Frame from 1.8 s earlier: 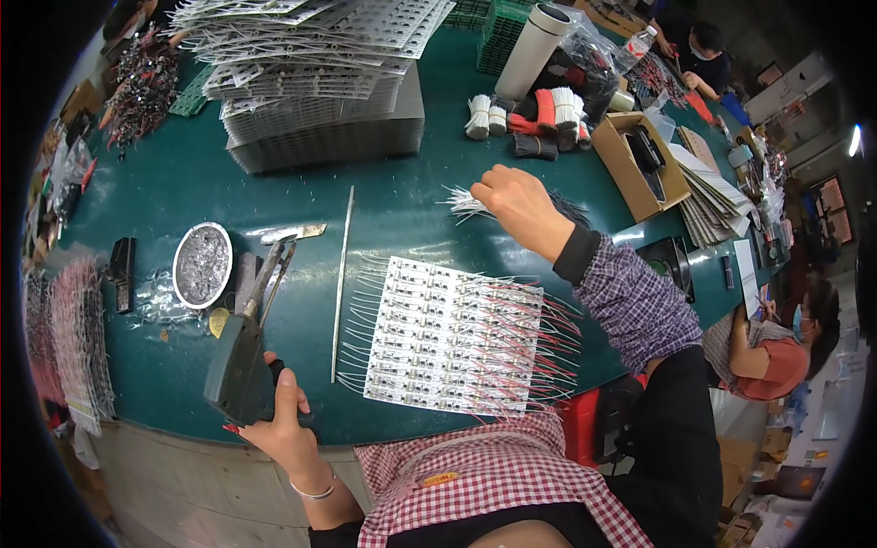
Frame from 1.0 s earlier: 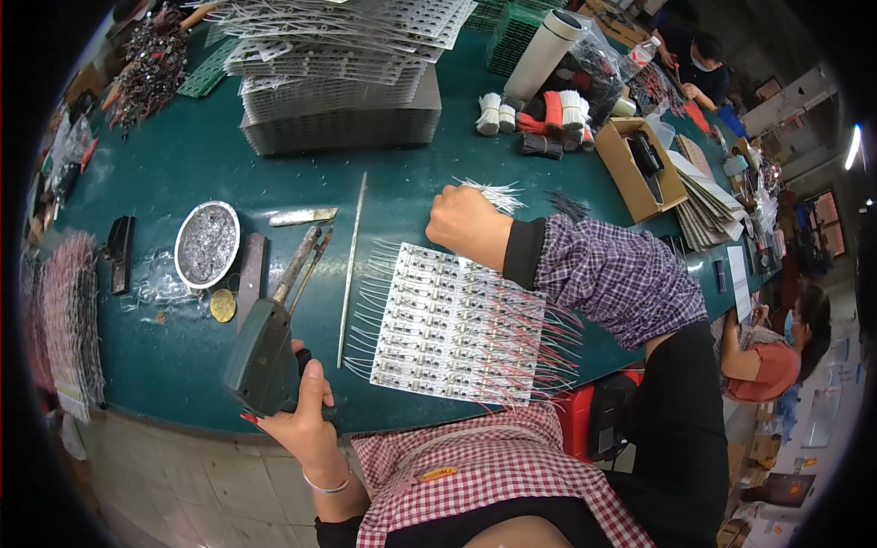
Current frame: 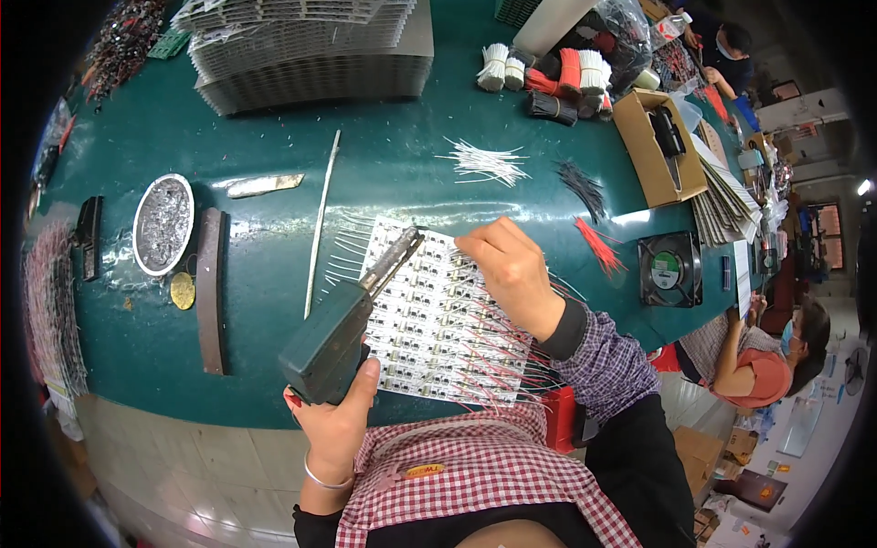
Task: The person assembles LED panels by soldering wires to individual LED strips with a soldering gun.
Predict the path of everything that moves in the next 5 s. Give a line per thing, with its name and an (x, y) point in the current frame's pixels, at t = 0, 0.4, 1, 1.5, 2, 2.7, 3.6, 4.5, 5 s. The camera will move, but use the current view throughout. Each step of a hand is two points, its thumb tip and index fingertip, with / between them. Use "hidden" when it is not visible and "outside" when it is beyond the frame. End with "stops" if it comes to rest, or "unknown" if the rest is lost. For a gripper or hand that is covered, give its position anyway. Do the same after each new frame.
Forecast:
dark green soldering gun: (343, 321) (373, 321) (382, 320) (375, 328) (365, 342) (373, 344) (361, 341) (357, 343) (369, 338)
small bunch of white wires: (456, 244) (455, 244) (452, 245) (452, 243) (456, 253) (461, 250) (487, 200) (470, 217) (454, 254)
left hand: (370, 365)/(343, 334) (394, 360)/(377, 342) (400, 359)/(386, 344) (393, 364)/(381, 353) (384, 382)/(367, 357) (392, 380)/(378, 368) (380, 380)/(361, 355) (378, 380)/(358, 357) (389, 383)/(370, 357)
right hand: (482, 256)/(463, 242) (482, 257)/(464, 244) (478, 254)/(462, 242) (479, 255)/(463, 241) (477, 271)/(466, 250) (485, 266)/(470, 249) (490, 209)/(493, 202) (492, 238)/(482, 220) (482, 261)/(464, 248)

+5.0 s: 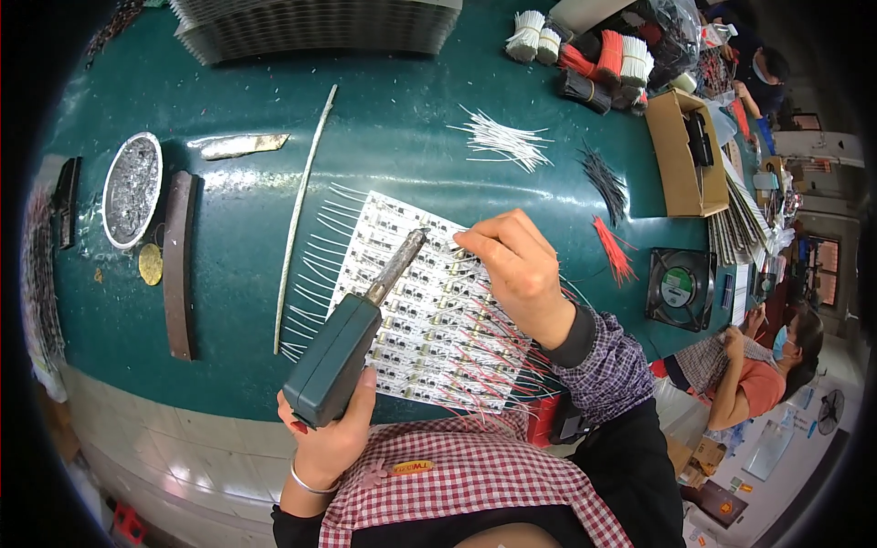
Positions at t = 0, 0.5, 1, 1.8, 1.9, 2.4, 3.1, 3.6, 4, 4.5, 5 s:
dark green soldering gun: (349, 329) (363, 335) (370, 336) (351, 349) (354, 350) (358, 353) (361, 355) (350, 361) (349, 366) (356, 370) (346, 376)
small bunch of white wires: (455, 241) (453, 246) (454, 246) (453, 255) (451, 259) (447, 260) (446, 260) (451, 259) (443, 272) stops
left hand: (369, 380)/(350, 351) (376, 377)/(363, 360) (379, 379)/(369, 362) (369, 387)/(354, 365) (369, 390)/(354, 367) (371, 393)/(362, 377) (371, 394)/(364, 379) (365, 400)/(353, 378) (364, 404)/(350, 386) (369, 408)/(358, 392) (362, 411)/(347, 394)
right hand: (486, 253)/(468, 237) (483, 264)/(469, 239) (482, 266)/(465, 241) (480, 279)/(466, 254) (477, 282)/(463, 258) (478, 282)/(462, 259) (476, 282)/(459, 259) (474, 283)/(460, 259) (474, 297)/(456, 273) stops

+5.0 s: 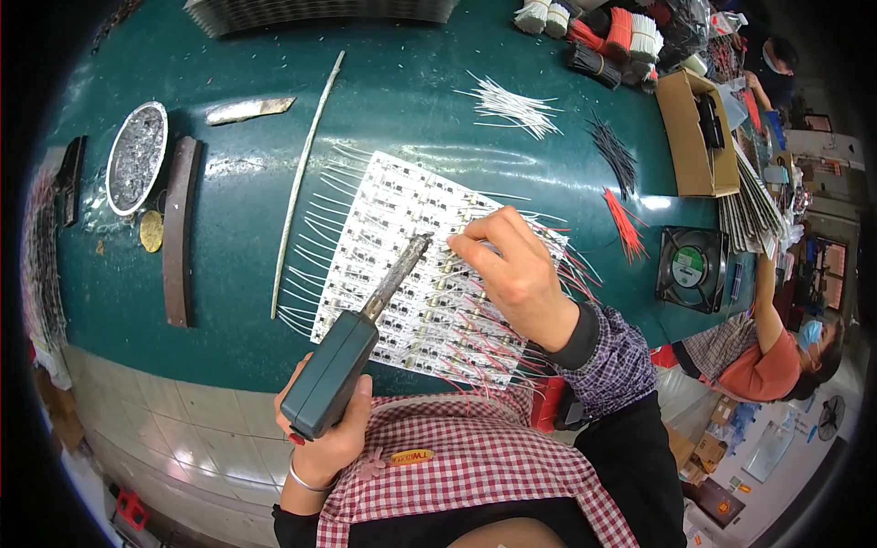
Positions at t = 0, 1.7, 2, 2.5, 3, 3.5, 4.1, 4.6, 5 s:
dark green soldering gun: (345, 345) (350, 354) (353, 352) (341, 361) (338, 362) (347, 365) (343, 371) (334, 377) (340, 380)
small bunch of white wires: (448, 240) (443, 256) (443, 255) (444, 254) (441, 267) (437, 270) (436, 269) (433, 280) (430, 282)
left hand: (361, 383)/(346, 365) (363, 391)/(349, 373) (365, 392)/(355, 376) (359, 396)/(345, 377) (356, 398)/(341, 381) (359, 404)/(349, 388) (359, 407)/(349, 392) (352, 410)/(340, 393) (355, 414)/(345, 397)

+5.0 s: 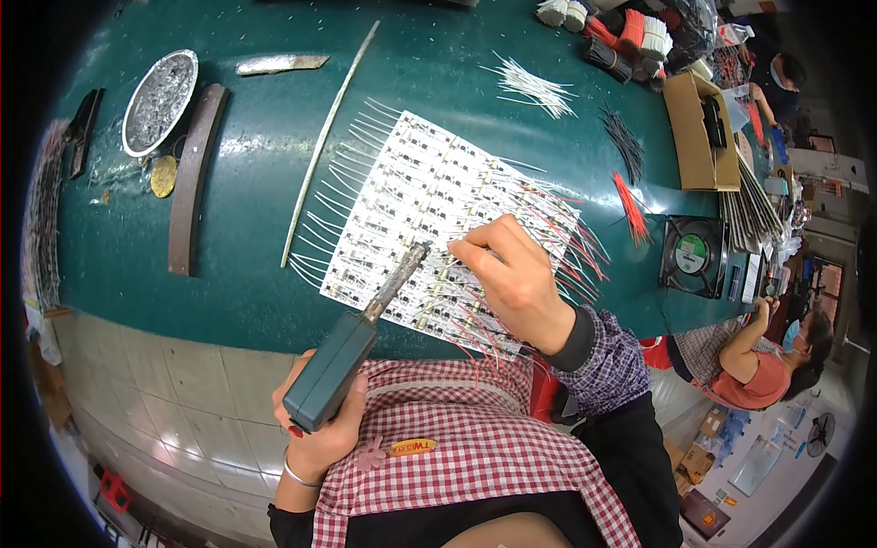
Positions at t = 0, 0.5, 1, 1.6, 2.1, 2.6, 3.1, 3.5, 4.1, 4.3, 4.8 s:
dark green soldering gun: (344, 345) (351, 345) (345, 348) (342, 350) (335, 355) (342, 357) (348, 356) (345, 360) (336, 364) stops
small bunch of white wires: (447, 245) (447, 247) (445, 246) (454, 247) (441, 260) (440, 262) (440, 263) (439, 263) (445, 262) (438, 271) (434, 275)
left hand: (358, 383)/(348, 363) (360, 384)/(354, 367) (359, 386)/(349, 366) (357, 387)/(346, 367) (352, 391)/(339, 371) (356, 395)/(346, 374) (358, 395)/(351, 378) (356, 397)/(348, 383) (352, 400)/(341, 381) (351, 401)/(341, 383) (353, 405)/(344, 389)
right hand: (480, 269)/(460, 245) (480, 269)/(459, 245) (475, 269)/(459, 247) (479, 270)/(464, 248) (473, 280)/(452, 260) (469, 282)/(452, 265) (470, 281)/(452, 263) (468, 280)/(449, 262) (471, 282)/(453, 262) (466, 292)/(448, 272) (463, 292)/(447, 277)

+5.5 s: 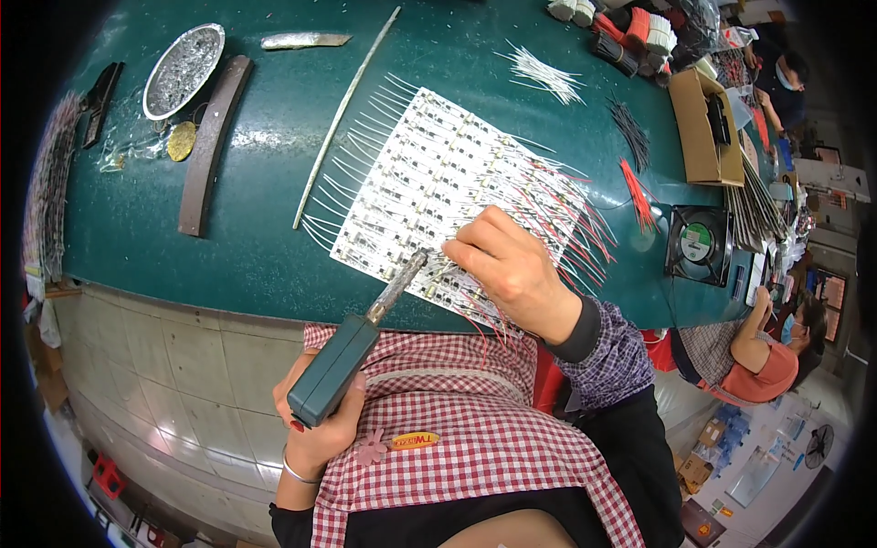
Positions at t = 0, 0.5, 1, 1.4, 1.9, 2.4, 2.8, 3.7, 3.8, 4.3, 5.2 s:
dark green soldering gun: (347, 345) (341, 347) (335, 352) (339, 358) (344, 355) (334, 361) (331, 366) (332, 369) (328, 368) (326, 369) (343, 367)
small bunch of white wires: (441, 248) (444, 246) (439, 260) (436, 261) (435, 261) (437, 258) (429, 271) stops
left hand: (357, 374)/(349, 372) (353, 385)/(344, 363) (348, 389)/(339, 369) (351, 392)/(342, 376) (354, 393)/(346, 381) (349, 395)/(339, 377) (347, 399)/(337, 380) (349, 401)/(337, 384) (347, 400)/(335, 383) (345, 400)/(333, 382) (354, 402)/(347, 391)
right hand: (469, 263)/(451, 246) (472, 266)/(457, 248) (468, 280)/(452, 258) (466, 277)/(446, 260) (463, 282)/(447, 261) (465, 280)/(447, 258) (459, 292)/(442, 271) stops

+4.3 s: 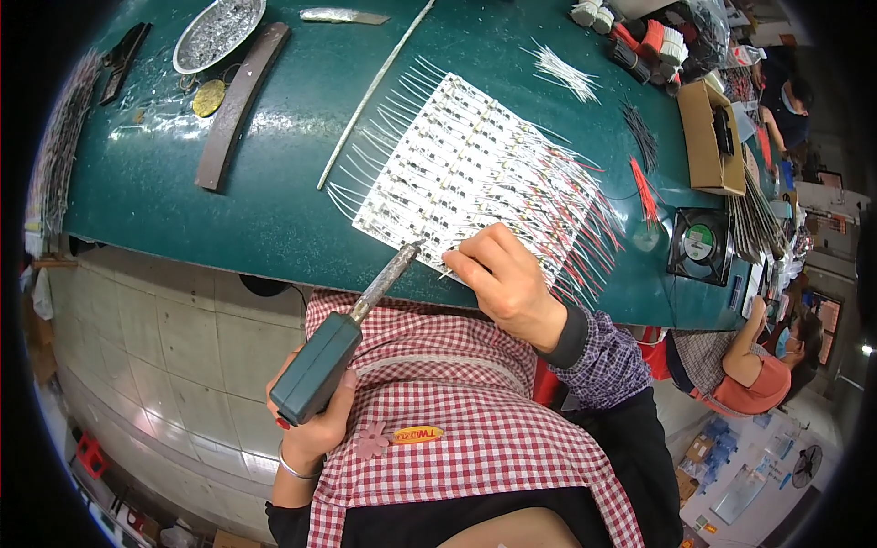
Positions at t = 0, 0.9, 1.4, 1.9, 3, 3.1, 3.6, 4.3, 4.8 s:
dark green soldering gun: (329, 345) (347, 344) (330, 351) (312, 342) (311, 272) (310, 272) (307, 271) (307, 269) (302, 262)
small bunch of white wires: (443, 255) (442, 255) (443, 253) (471, 255) (544, 130) (552, 125) (542, 136) (541, 159) (595, 106)
left hand: (347, 379)/(335, 359) (356, 381)/(350, 368) (350, 380)/(339, 366) (342, 378)/(325, 354) (334, 309)/(314, 271) (333, 309)/(314, 271) (333, 307)/(309, 271) (330, 306)/(309, 267) (325, 300)/(302, 264)
right hand: (466, 278)/(452, 256) (468, 273)/(454, 252) (468, 273)/(453, 252) (499, 276)/(484, 258) (538, 137)/(542, 130) (544, 134)/(547, 128) (532, 150)/(537, 140) (536, 168)/(538, 166) (581, 113)/(584, 106)

